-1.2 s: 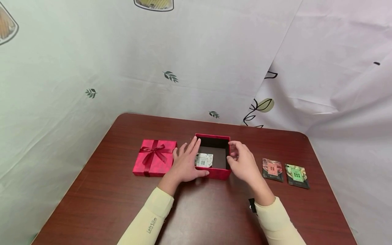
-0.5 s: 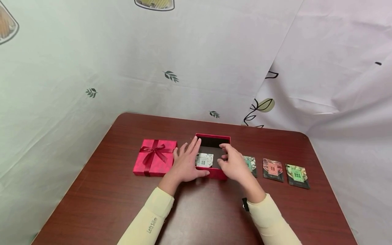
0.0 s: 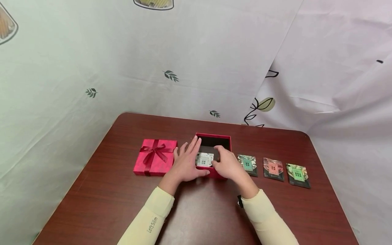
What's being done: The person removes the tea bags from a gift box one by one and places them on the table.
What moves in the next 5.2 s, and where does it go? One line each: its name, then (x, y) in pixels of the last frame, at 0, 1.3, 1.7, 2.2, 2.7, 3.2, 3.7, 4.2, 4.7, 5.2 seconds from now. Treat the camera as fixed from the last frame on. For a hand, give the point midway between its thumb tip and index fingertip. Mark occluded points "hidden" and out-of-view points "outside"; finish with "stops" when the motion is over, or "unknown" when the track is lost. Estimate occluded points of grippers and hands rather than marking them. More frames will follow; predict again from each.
white tea bag packet: (205, 161) (205, 161) (204, 160) (204, 160) (202, 160) (203, 158) (207, 155) (216, 153) (226, 152) (236, 155)
right hand: (210, 155) (205, 156) (205, 156) (203, 156) (202, 160) (202, 157) (207, 153) (215, 151) (227, 151) (238, 154)

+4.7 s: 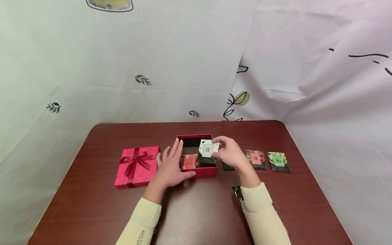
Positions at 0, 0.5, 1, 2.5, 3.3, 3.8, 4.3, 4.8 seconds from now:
white tea bag packet: (208, 151) (219, 153) (228, 157) (236, 179) (239, 185) (240, 187) stops
right hand: (209, 149) (221, 151) (231, 156) (237, 176) (238, 182) (239, 185) stops

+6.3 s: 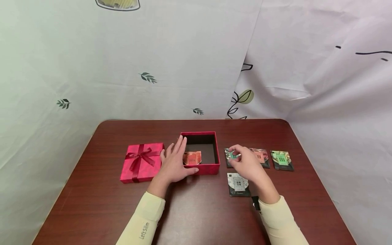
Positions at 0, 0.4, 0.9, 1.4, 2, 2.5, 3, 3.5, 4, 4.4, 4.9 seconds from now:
right hand: (227, 158) (218, 154) (208, 151) (198, 153) (192, 156) stops

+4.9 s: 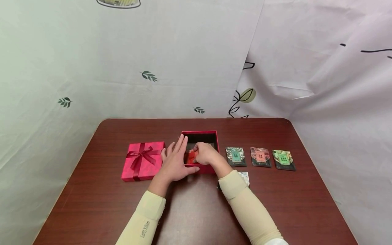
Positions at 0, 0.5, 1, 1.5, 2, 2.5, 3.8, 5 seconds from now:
red-orange tea bag packet: (192, 158) (191, 157) (192, 156) (194, 155) (195, 153) (197, 152) (207, 151) (217, 154)
right hand: (191, 157) (190, 157) (190, 155) (191, 153) (194, 152) (197, 151) (208, 150) (219, 153)

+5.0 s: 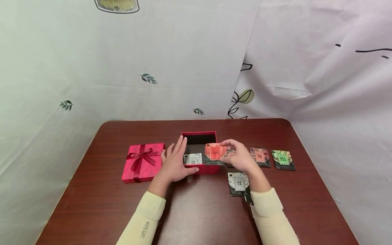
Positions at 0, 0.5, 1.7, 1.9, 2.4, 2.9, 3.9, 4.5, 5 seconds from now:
red-orange tea bag packet: (216, 154) (220, 156) (230, 160) (232, 161) (238, 164) (244, 167) (257, 174) (262, 177) (265, 180)
right hand: (218, 153) (223, 155) (234, 160) (236, 161) (242, 163) (249, 167) (261, 173) (266, 176) (269, 180)

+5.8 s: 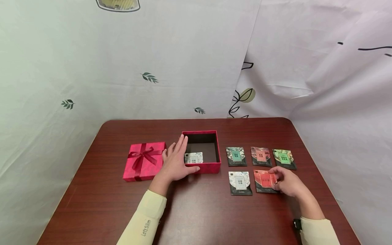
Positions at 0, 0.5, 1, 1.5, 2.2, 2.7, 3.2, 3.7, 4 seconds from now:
right hand: (272, 183) (272, 183) (271, 182) (271, 176) (253, 162) (235, 154) (213, 150) (201, 154) (198, 154)

